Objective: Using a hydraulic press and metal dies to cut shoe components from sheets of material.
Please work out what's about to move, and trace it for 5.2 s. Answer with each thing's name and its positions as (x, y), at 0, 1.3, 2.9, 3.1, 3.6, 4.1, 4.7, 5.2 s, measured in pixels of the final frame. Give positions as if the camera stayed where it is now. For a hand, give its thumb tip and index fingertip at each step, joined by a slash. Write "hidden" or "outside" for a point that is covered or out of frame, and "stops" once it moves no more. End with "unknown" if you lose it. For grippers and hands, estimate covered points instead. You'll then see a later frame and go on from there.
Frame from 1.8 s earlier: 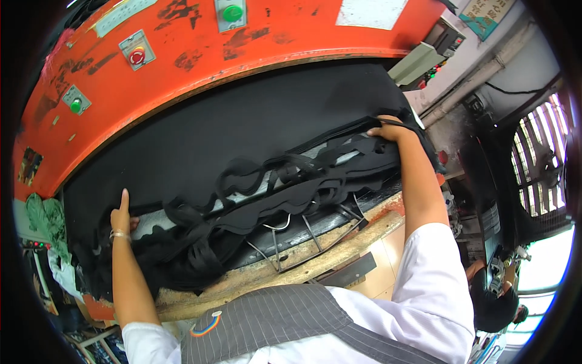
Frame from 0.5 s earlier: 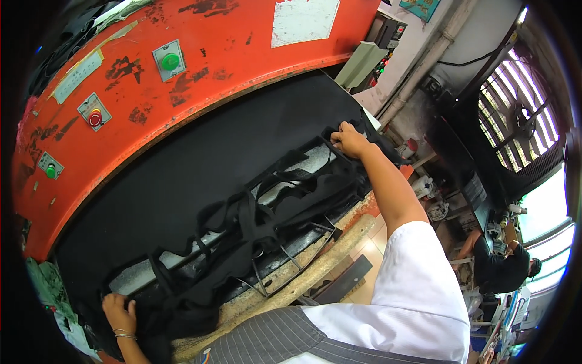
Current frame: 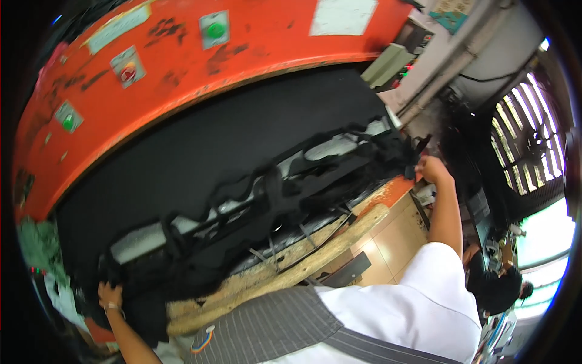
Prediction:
metal cutting die: (304, 237) (102, 234) (107, 212) (107, 212) (107, 212) (113, 209) (94, 242) (96, 234)
black material sheet: (218, 164) (127, 220) (148, 214) (146, 218) (146, 214) (148, 203) stops
left hand: (119, 287)/(107, 283) (75, 276)/(76, 269) (78, 274)/(83, 270) (66, 268)/(71, 263) (69, 259)/(78, 268) (72, 275)/(70, 269) (77, 278)/(73, 272) (75, 272)/(74, 268)
right hand: (415, 172)/(418, 168) (88, 261)/(93, 262) (100, 259)/(102, 265) (104, 264)/(107, 270) (99, 271)/(115, 265) (118, 240)/(115, 221) (94, 270)/(94, 260) (97, 262)/(89, 249)

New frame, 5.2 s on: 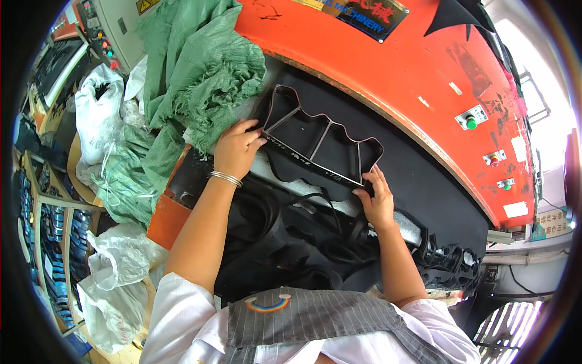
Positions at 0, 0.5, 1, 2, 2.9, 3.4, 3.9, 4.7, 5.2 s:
metal cutting die: (320, 140) (315, 136) (317, 127) (317, 127) (317, 127) (304, 147) (311, 107) (330, 107) (327, 104)
left hand: (263, 140)/(258, 132) (266, 140)/(263, 130) (330, 108)/(322, 98) (391, 229)/(372, 231) (338, 268)/(337, 259) (279, 161)/(271, 151) (317, 120)/(297, 79) (285, 101)/(281, 93) (286, 95)/(278, 90)
right hand: (355, 191)/(366, 174) (358, 190)/(367, 180) (458, 197)/(472, 185) (523, 202)/(524, 206) (413, 170)/(421, 149) (329, 173)/(338, 140) (341, 170)/(343, 164) (335, 131)/(339, 121) (354, 131)/(363, 118)

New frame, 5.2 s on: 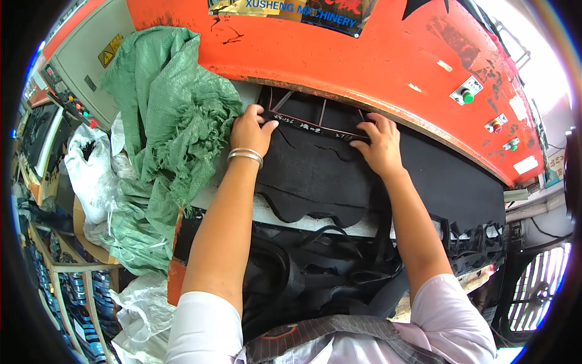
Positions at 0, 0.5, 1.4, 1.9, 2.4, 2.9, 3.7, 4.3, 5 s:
metal cutting die: (321, 116) (325, 117) hidden hidden hidden (334, 122) (324, 124) (322, 121) (335, 109)
left hand: (275, 121)/(266, 118) (276, 121)/(268, 118) (504, 138)/(494, 136) (410, 245)/(386, 252) (393, 275)/(375, 279) (333, 192)/(325, 185) (308, 143)/(300, 139) (305, 138)/(298, 134) (318, 98)/(315, 88)
right hand: (357, 142)/(363, 126) (367, 149)/(371, 139) (530, 148)/(528, 157) (541, 161)/(543, 154) (396, 246)/(406, 225) (370, 149)/(371, 142) (348, 153)/(352, 149) (345, 149)/(348, 145) (342, 132)/(337, 128)

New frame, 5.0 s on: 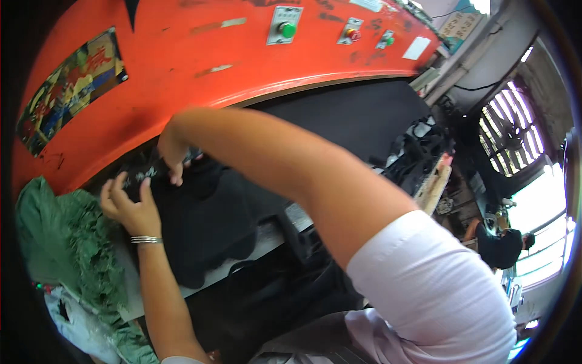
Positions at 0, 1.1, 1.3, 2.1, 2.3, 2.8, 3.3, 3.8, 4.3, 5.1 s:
metal cutting die: (164, 168) (353, 125) (334, 116) (341, 130) (336, 131) (302, 163) (299, 165) (307, 156) hidden hidden
left hand: (136, 180)/(126, 176) (197, 164)/(180, 147) (200, 160)/(185, 141) (244, 153)/(226, 141) (233, 164)/(206, 150) (281, 228)/(261, 218) (272, 221)/(258, 216) (272, 218)/(260, 217) (407, 108)/(406, 107) (380, 238)/(372, 246)
right hand: (177, 189)/(177, 184) (331, 86)/(326, 88) (310, 95)/(300, 96) (374, 147)/(373, 126) (370, 142)/(375, 134) (344, 164)/(347, 149) (355, 175)/(346, 136) (354, 166)/(347, 130) (454, 57)/(452, 56) (402, 228)/(397, 213)

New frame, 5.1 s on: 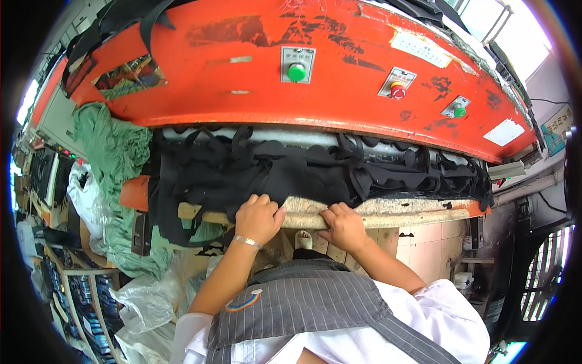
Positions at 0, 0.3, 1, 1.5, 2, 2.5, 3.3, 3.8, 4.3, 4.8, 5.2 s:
metal cutting die: hidden hidden (283, 160) (302, 109) (290, 120) (284, 125) (292, 126) (292, 119) (292, 110) (293, 101) (291, 100)
left hand: (282, 211)/(274, 213) (280, 214)/(270, 218) (237, 180)/(233, 174) (258, 171)/(253, 153) (259, 169)/(254, 151) (235, 141)/(232, 132) (236, 122)/(233, 117) (334, 75)/(321, 79) (285, 261)/(278, 259) (271, 255)/(263, 252) (254, 115)/(252, 110)
right hand: (322, 234)/(323, 215) (320, 236)/(322, 218) (292, 190)/(304, 170) (314, 141)/(329, 134) (287, 133)/(301, 132) (319, 150)/(335, 121) (377, 124)/(391, 117) (466, 91)/(477, 99) (295, 272)/(285, 256) (295, 255)/(294, 250) (326, 126)/(329, 123)

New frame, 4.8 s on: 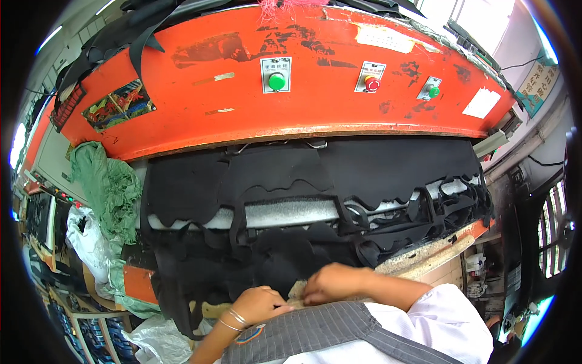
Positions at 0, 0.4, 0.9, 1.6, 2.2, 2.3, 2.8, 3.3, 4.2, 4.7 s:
metal cutting die: (277, 145) (275, 142) (274, 136) (272, 131) (272, 122) (279, 104) (427, 146) (431, 163) (376, 173) (375, 177)
left hand: (289, 307)/(280, 304) (239, 164)/(237, 158) (243, 158)/(239, 156) (241, 156)/(237, 151) (253, 153)/(240, 130) (251, 152)/(247, 138) (329, 147)/(325, 129) (342, 168)/(338, 151) (344, 202)/(338, 195) (344, 202)/(339, 198)
right hand: (312, 301)/(310, 295) (317, 161)/(318, 156) (315, 153)/(317, 151) (269, 151)/(277, 137) (268, 148)/(283, 137) (271, 140)/(289, 129) (421, 127)/(420, 140) (441, 182)/(444, 179) (395, 193)/(399, 189) (409, 196)/(411, 181)

